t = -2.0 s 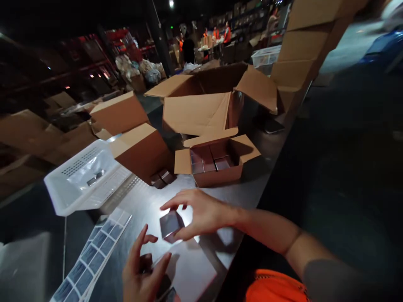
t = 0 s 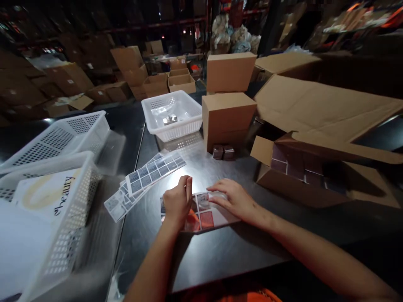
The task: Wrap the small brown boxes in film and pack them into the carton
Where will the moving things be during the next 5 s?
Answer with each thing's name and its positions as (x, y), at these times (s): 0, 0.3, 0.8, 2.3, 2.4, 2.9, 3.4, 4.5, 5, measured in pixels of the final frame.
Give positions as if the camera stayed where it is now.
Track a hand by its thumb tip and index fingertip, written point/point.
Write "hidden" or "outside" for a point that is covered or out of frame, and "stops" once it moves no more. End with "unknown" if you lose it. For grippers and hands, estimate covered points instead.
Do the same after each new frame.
small brown box: (218, 153) (218, 153) (218, 153) (218, 160) (218, 162) (207, 185) (213, 193) (213, 195) (185, 173)
white sticker backing sheet: (205, 212) (198, 211) (199, 212) (204, 220) (213, 227) (229, 247) (235, 249) (236, 248) (203, 209)
square film label: hidden hidden hidden hidden hidden (241, 166) (220, 191) (220, 192) (188, 170)
left hand: (186, 180)/(186, 181) (186, 179)/(184, 180) (184, 178)/(182, 177) (189, 184)/(187, 184) (194, 183)/(188, 178) (211, 196)/(204, 175) (212, 200)/(208, 181) (214, 201)/(209, 183) (189, 182)/(177, 167)
right hand: (207, 200)/(205, 192) (207, 200)/(206, 200) (203, 197)/(201, 192) (222, 158)/(210, 154) (220, 166)/(210, 163) (245, 179)/(246, 171) (224, 185)/(224, 169) (222, 186)/(229, 171) (214, 217)/(211, 200)

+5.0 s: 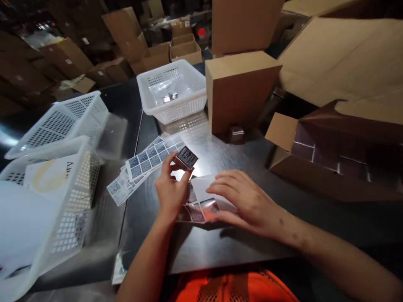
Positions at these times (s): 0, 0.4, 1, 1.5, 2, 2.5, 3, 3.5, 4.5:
small brown box: (186, 159) (186, 158) (197, 166) (211, 186) (215, 191) (215, 191) (216, 201) outside hidden
white sticker backing sheet: (203, 200) (198, 199) (211, 217) (192, 256) (193, 256) (189, 256) (196, 237) (215, 238) (227, 217)
square film label: (187, 156) (187, 156) (195, 166) (206, 188) (207, 193) (208, 192) hidden hidden hidden
square film label: hidden hidden (245, 271) (227, 185) (226, 191) (227, 192) (221, 209) hidden hidden
left hand: (189, 169)/(175, 153) (190, 168)/(175, 153) (204, 178)/(192, 160) (218, 202)/(207, 170) (222, 203)/(209, 174) (222, 204)/(210, 175) (223, 207)/(209, 182) (221, 193)/(209, 162) (191, 178)/(190, 161)
right hand: (213, 211)/(211, 192) (213, 200)/(207, 198) (263, 255)/(255, 256) (235, 182)/(232, 153) (233, 187)/(233, 161) (233, 188)/(235, 162) (230, 211)/(226, 166) outside (202, 203)/(195, 184)

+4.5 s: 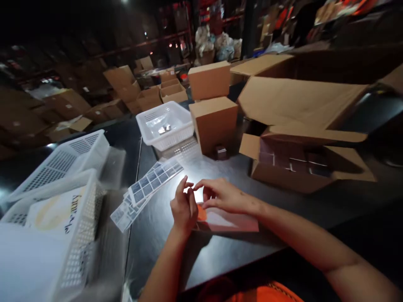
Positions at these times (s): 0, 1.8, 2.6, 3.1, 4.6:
small brown box: (220, 152) (220, 152) (202, 180) (209, 191) (219, 205)
white sticker backing sheet: (220, 218) (209, 206) (218, 229) (228, 216) (232, 234)
square film label: hidden hidden (212, 182) (220, 177) (220, 198)
left hand: (189, 190)/(186, 177) (178, 183)/(178, 183) (200, 188)/(191, 177) (205, 196)/(202, 183) (213, 208)/(211, 191)
right hand: (200, 210)/(193, 195) (213, 164)/(213, 150) (204, 191)/(218, 182) (225, 176)/(228, 177) (223, 195)/(222, 171)

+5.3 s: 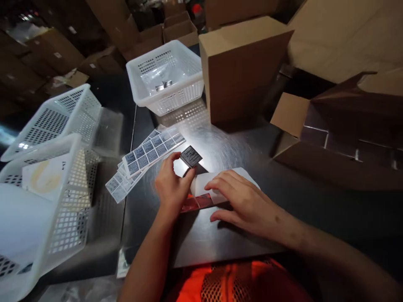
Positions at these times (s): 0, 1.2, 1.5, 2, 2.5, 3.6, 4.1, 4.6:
small brown box: (191, 157) (183, 155) (200, 163) (221, 180) (221, 180) (221, 180) (223, 180) (288, 199)
white sticker backing sheet: (214, 190) (216, 186) (223, 209) (240, 230) (242, 232) (241, 232) (243, 237) (257, 253)
square film label: (191, 156) (183, 152) hidden hidden hidden hidden hidden hidden
square film label: hidden hidden (250, 168) (230, 185) (226, 183) (226, 183) (224, 187) hidden
left hand: (192, 166)/(180, 154) (185, 162)/(173, 150) (196, 177)/(188, 159) (215, 191)/(206, 171) (215, 191)/(208, 171) (214, 192)/(208, 172) (212, 189)/(198, 167) (209, 189)/(216, 166)
right hand: (211, 212)/(209, 190) (208, 216)/(202, 223) (265, 173)/(281, 173) (233, 178)/(246, 154) (229, 178)/(244, 155) (229, 176)/(244, 156) (228, 186)/(230, 150) (281, 203)/(285, 175)

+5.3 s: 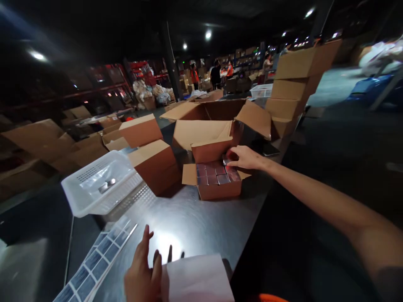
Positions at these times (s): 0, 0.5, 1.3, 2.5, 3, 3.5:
white sticker backing sheet: (194, 280) (213, 251) (237, 215) (243, 213) (244, 209) (241, 207)
right hand: (227, 163)/(226, 157) (252, 157)/(250, 153) (221, 145)/(220, 143) (237, 181)/(233, 177) (244, 178)/(240, 172) (261, 147)/(272, 140)

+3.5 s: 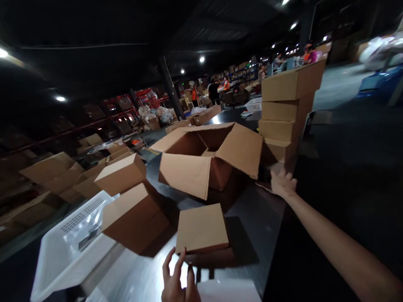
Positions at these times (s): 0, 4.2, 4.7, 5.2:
white sticker backing sheet: (227, 292) hidden (142, 259) (149, 262)
small cardboard carton: (202, 232) (192, 244) stops
right hand: (256, 180)/(268, 171) (213, 251)/(209, 251) (214, 253)/(210, 254) (215, 257)/(212, 257)

